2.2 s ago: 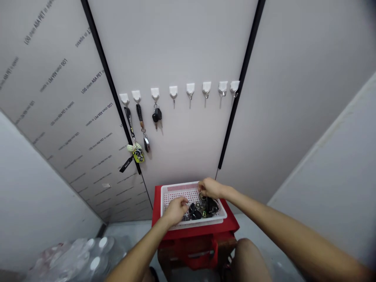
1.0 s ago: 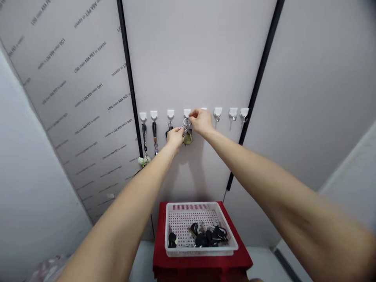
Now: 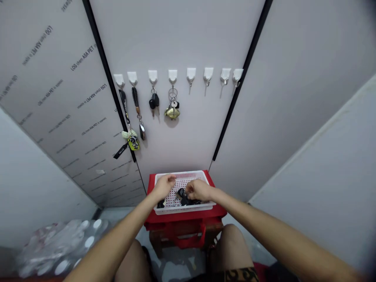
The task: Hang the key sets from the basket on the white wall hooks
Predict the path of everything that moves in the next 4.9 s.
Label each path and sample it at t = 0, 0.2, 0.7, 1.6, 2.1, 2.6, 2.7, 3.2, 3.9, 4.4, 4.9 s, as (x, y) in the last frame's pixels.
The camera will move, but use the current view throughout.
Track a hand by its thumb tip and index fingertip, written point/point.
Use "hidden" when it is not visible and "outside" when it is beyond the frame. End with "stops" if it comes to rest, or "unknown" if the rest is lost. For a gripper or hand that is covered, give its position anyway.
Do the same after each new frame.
black and silver key set: (182, 193) (183, 193) (180, 193) (187, 123) (187, 92) (190, 100) stops
black keys with metal clasp: hidden hidden hidden (185, 199) (185, 199) (185, 199) (185, 199) (185, 201) (191, 173) (193, 165) (205, 141)
left hand: (174, 183)/(177, 178) (177, 195)/(183, 189) (176, 198)/(180, 188) (191, 127)/(191, 127) (189, 97)/(184, 92) (187, 123)/(184, 115) (185, 144)/(185, 137) (173, 193)/(179, 189) (191, 180)/(182, 162) (186, 165)/(188, 166) (199, 128)/(199, 127)
right hand: (190, 197)/(186, 195) (191, 197)/(187, 194) (185, 190)/(181, 190) (192, 115)/(193, 116) (193, 83)/(193, 84) (199, 121)/(196, 117) (202, 153)/(196, 150) (189, 203)/(182, 198) (191, 167)/(189, 168) (197, 162)/(198, 165) (205, 127)/(200, 132)

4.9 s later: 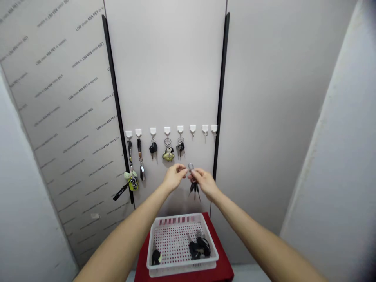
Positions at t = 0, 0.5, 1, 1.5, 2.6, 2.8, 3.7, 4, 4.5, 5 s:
black keys with metal clasp: (193, 183) (195, 151) stops
small black key set: hidden hidden hidden (193, 246) (190, 210) (197, 190) (203, 144) stops
left hand: (187, 172)/(188, 170) (194, 160)/(194, 153) (191, 165)/(192, 158) (180, 218)/(183, 212) (184, 203)/(190, 202) (198, 187)/(197, 184) (205, 153)/(201, 144) (202, 162)/(198, 152) (185, 210)/(186, 205) (184, 227)/(186, 225)
right hand: (191, 171)/(189, 175) (193, 139)/(191, 141) (193, 148)/(192, 152) (198, 225)/(194, 223) (192, 202)/(193, 205) (198, 181)/(199, 184) (207, 138)/(206, 138) (212, 142)/(210, 139) (205, 244)/(201, 245) (199, 244)/(197, 247)

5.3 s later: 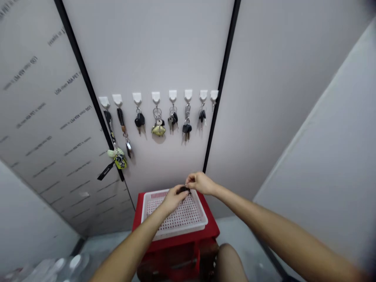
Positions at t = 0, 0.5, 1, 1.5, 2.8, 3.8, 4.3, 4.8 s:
lanyard key set with green charm: (116, 152) (116, 152) (116, 152) (116, 152) (110, 142) (98, 128) (91, 128) (82, 127)
car fob with leather strap: (125, 132) (125, 132) (125, 132) (125, 132) (123, 131) (104, 103) (97, 102) (88, 102)
large black key bunch: (184, 190) (213, 113) (214, 111) (211, 113) stops
left hand: (189, 193)/(190, 189) (211, 122)/(213, 116) (214, 121)/(215, 115) (192, 159)/(192, 152) (124, 134)/(102, 127) (93, 88)/(100, 93) unknown
right hand: (187, 187)/(187, 188) (218, 108)/(218, 108) (218, 105)/(216, 105) (206, 131)/(204, 130) (156, 122)/(161, 113) (158, 105)/(159, 112) (160, 99)/(161, 108) (158, 100)/(159, 102)

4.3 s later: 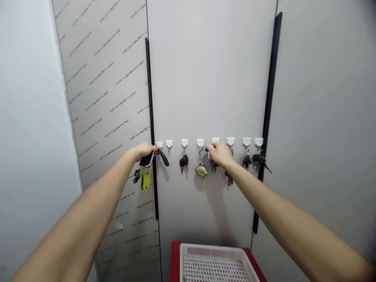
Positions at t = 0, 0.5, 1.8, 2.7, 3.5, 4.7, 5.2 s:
lanyard key set with green charm: (153, 168) (149, 167) (205, 272) (200, 266) stops
car fob with leather strap: (159, 148) (155, 148) (212, 245) hidden hidden hidden hidden
black-headed key set: (184, 161) (184, 161) (184, 161) (187, 154) (184, 141) (211, 254) hidden
key set with brass charm: (201, 167) (201, 167) (201, 167) (201, 167) (198, 167) (225, 272) (237, 276)
right hand: (209, 147)/(208, 154) (206, 147)/(205, 148) (189, 154)/(186, 156) (187, 148)/(186, 150) (202, 156)/(203, 153) (226, 249)/(220, 248) (238, 212)/(233, 213)

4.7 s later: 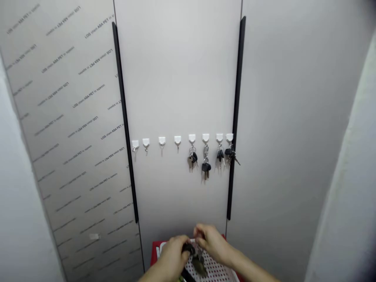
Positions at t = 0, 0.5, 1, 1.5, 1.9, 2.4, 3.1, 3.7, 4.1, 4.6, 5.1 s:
key set with brass charm: (199, 262) (210, 264) (210, 264) (210, 264) (210, 264) (210, 264) (210, 264) (210, 264) (210, 264) hidden hidden
black and silver key set: (193, 157) (193, 157) (191, 142) (192, 145) (205, 186) hidden hidden hidden hidden hidden hidden
black keys with metal clasp: (206, 164) (206, 164) (209, 162) (217, 154) (223, 207) hidden hidden hidden hidden hidden hidden
small black key set: (220, 155) (220, 155) (220, 155) (220, 155) (220, 155) (220, 155) (221, 154) (222, 150) (221, 145) (195, 264) hidden
large black key bunch: (230, 154) (230, 154) (230, 154) (230, 154) (230, 154) (230, 154) (229, 154) (234, 146) (231, 150) (208, 255) hidden
left hand: (186, 255)/(192, 247) (194, 179)/(190, 173) (191, 141)/(191, 142) (191, 138)/(193, 139) (200, 179)/(203, 180) (194, 264)/(200, 264) (222, 159)/(220, 160) (220, 154)/(222, 154) (218, 150)/(220, 153) (192, 252)/(195, 255) (187, 244)/(188, 249)
right hand: (201, 240)/(195, 241) (210, 204)/(207, 206) (208, 155)/(208, 150) (211, 145)/(209, 145) (216, 195)/(211, 194) (219, 263)/(210, 259) (235, 158)/(235, 153) (249, 145)/(243, 145) (244, 146)/(238, 146) (218, 250)/(212, 251) (204, 253)/(207, 263)

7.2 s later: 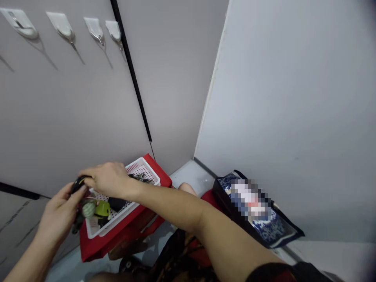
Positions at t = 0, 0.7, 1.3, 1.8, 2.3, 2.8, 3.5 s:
lanyard key set with green charm: (91, 205) outside outside outside outside stops
car fob with leather strap: hidden (115, 200) (115, 200) (115, 200) (116, 200) (116, 199) (100, 202)
right hand: (82, 181)/(76, 178) outside outside outside (100, 209)/(101, 200) (99, 204)/(97, 196) (90, 212)/(83, 215)

